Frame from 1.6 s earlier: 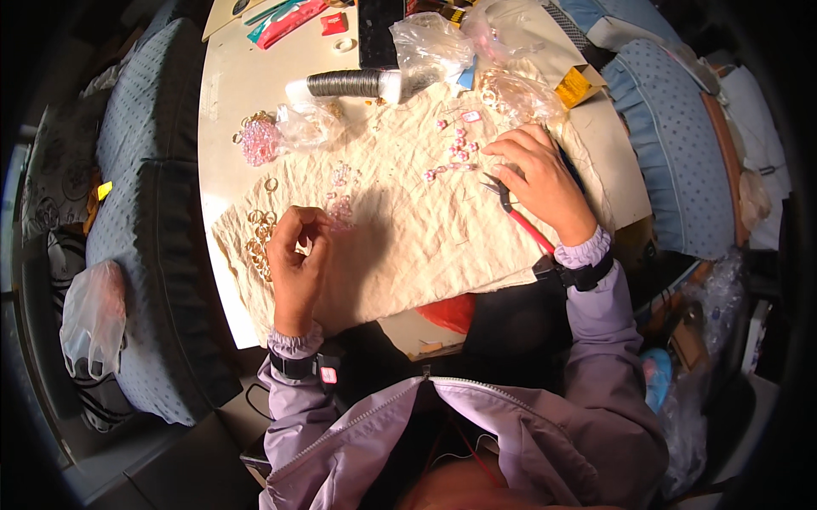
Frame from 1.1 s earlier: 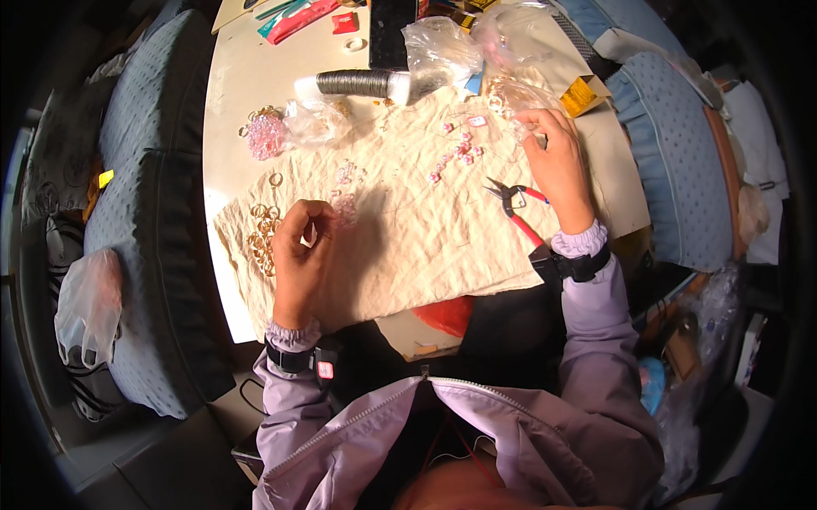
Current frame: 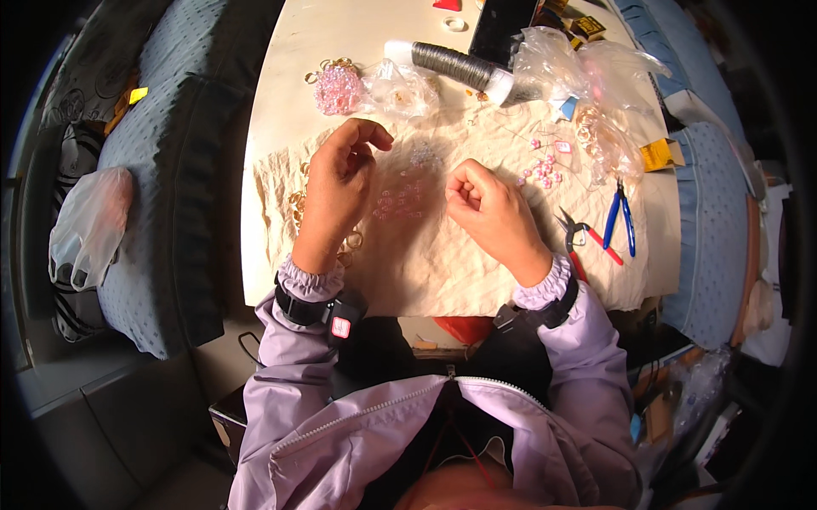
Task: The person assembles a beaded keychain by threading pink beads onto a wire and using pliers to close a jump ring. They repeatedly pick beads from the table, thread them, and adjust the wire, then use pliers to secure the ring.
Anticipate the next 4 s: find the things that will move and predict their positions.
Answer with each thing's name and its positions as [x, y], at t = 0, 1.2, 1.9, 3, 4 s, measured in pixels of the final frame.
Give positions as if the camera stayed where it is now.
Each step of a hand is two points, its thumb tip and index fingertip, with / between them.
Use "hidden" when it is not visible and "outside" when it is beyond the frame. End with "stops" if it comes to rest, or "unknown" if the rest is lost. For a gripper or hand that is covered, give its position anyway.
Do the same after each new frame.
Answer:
left hand: [362, 160]/[380, 140] [379, 158]/[387, 147] [411, 186]/[405, 177] [406, 186]/[410, 180] [416, 195]/[413, 184]
right hand: [449, 195]/[457, 191] [455, 188]/[462, 183] [445, 180]/[451, 175] [449, 183]/[455, 182] [442, 188]/[448, 185]

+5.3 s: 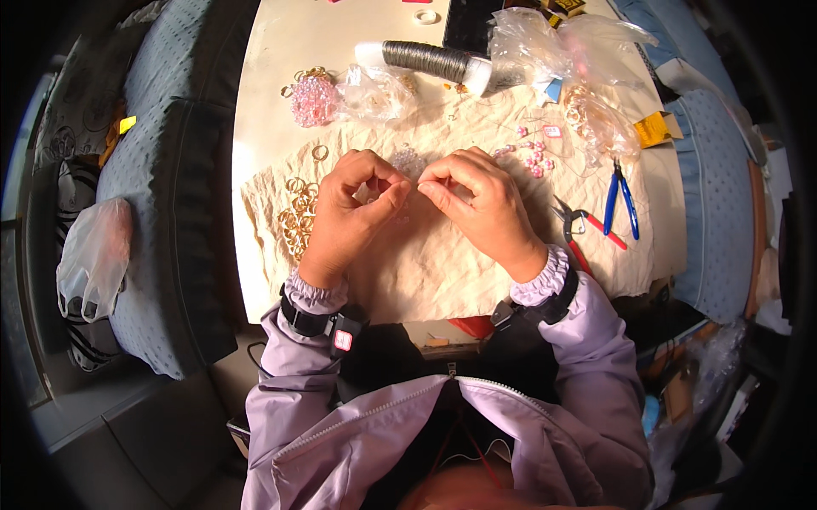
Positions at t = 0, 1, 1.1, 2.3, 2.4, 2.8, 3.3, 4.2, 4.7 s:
left hand: [405, 188]/[397, 190] [400, 182]/[402, 176] [401, 182]/[403, 176] [393, 171]/[390, 169] [398, 172]/[393, 168] [379, 172]/[375, 168] [378, 186]/[379, 181] [406, 211]/[400, 200] [403, 208]/[400, 195]
right hand: [427, 184]/[433, 179] [450, 173]/[460, 176] [450, 173]/[461, 176] [465, 163]/[451, 144] [453, 171]/[440, 158] [440, 187]/[450, 188] [442, 205]/[449, 205] [438, 206]/[444, 205] [429, 202]/[437, 201]

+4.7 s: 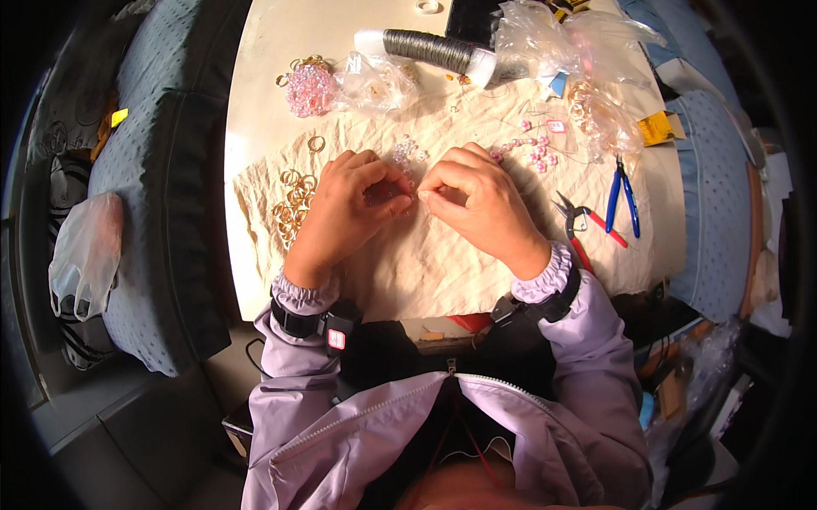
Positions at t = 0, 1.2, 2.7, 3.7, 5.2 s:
left hand: [401, 202]/[399, 188] [393, 175]/[391, 176] [402, 166]/[408, 153] [366, 167]/[368, 167] [365, 179]/[377, 169]
right hand: [429, 195]/[437, 195] [449, 164]/[444, 155] [449, 165]/[463, 169] [489, 147]/[471, 134] [441, 186]/[450, 186]

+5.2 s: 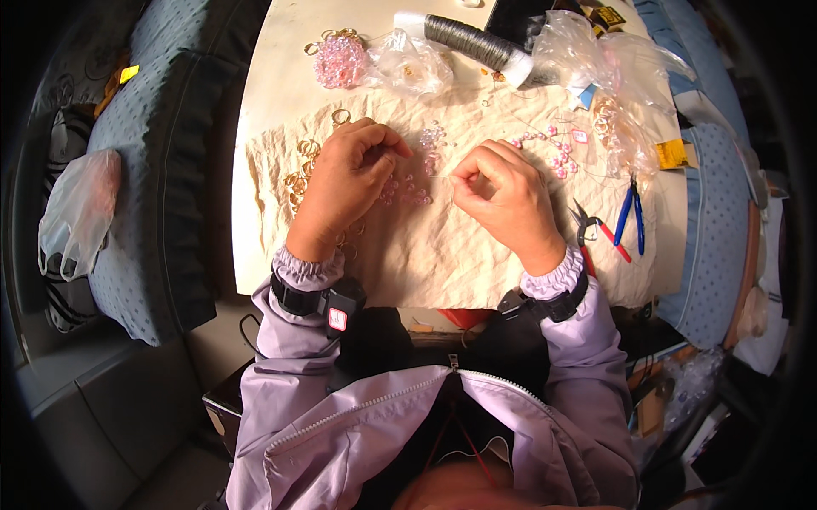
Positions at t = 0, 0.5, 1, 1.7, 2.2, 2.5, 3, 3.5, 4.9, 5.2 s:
left hand: [384, 160]/[397, 152] [406, 165]/[409, 156] [410, 168]/[410, 157] [397, 162]/[405, 158] [404, 165]/[406, 159] [407, 166]/[408, 159] [408, 167]/[409, 160] [412, 172]/[412, 164] [419, 176]/[415, 167] [409, 173]/[406, 170]
right hand: [462, 178]/[472, 179] [463, 174]/[471, 175] [460, 170]/[472, 172] [459, 173]/[471, 176] [457, 177]/[469, 178] [460, 176]/[470, 175] [462, 177]/[470, 178] [458, 179]/[470, 178] [439, 174]/[445, 164] [458, 168]/[457, 158]

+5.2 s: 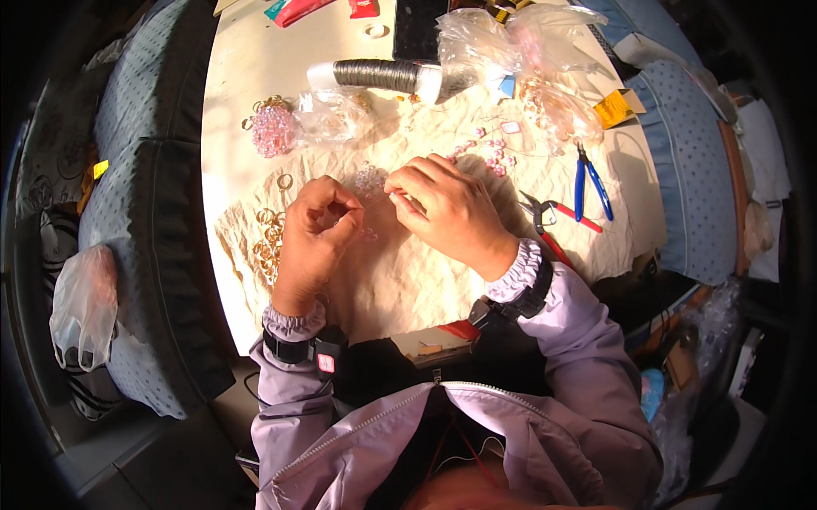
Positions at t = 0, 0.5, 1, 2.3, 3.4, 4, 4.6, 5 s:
left hand: [359, 214]/[354, 212] [338, 203]/[332, 206] [339, 213]/[337, 212] [356, 206]/[356, 202] [367, 185]/[371, 174] [386, 186]/[383, 178] [373, 191]/[367, 189] [376, 187]/[372, 192]
right hand: [400, 197]/[395, 189] [425, 173]/[413, 163] [374, 223]/[376, 209] [413, 179]/[422, 177] [408, 177]/[411, 177] [404, 177]/[411, 177] [408, 175]/[409, 167] [394, 189]/[400, 180]

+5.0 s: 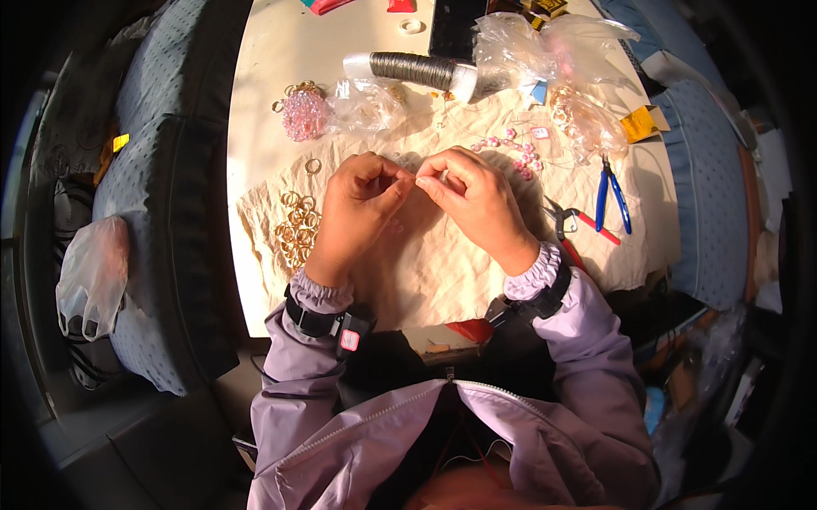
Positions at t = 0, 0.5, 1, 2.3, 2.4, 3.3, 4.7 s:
left hand: [404, 179]/[400, 184] [363, 168]/[369, 163] [395, 182]/[398, 177] [390, 180]/[395, 176] [390, 180]/[395, 176] [403, 179]/[402, 174] [389, 170]/[390, 172]
right hand: [423, 183]/[429, 174] [442, 170]/[445, 166] [438, 174]/[443, 171] [438, 174]/[443, 169] [438, 174]/[443, 169] [427, 177]/[436, 174] [435, 178]/[442, 173]

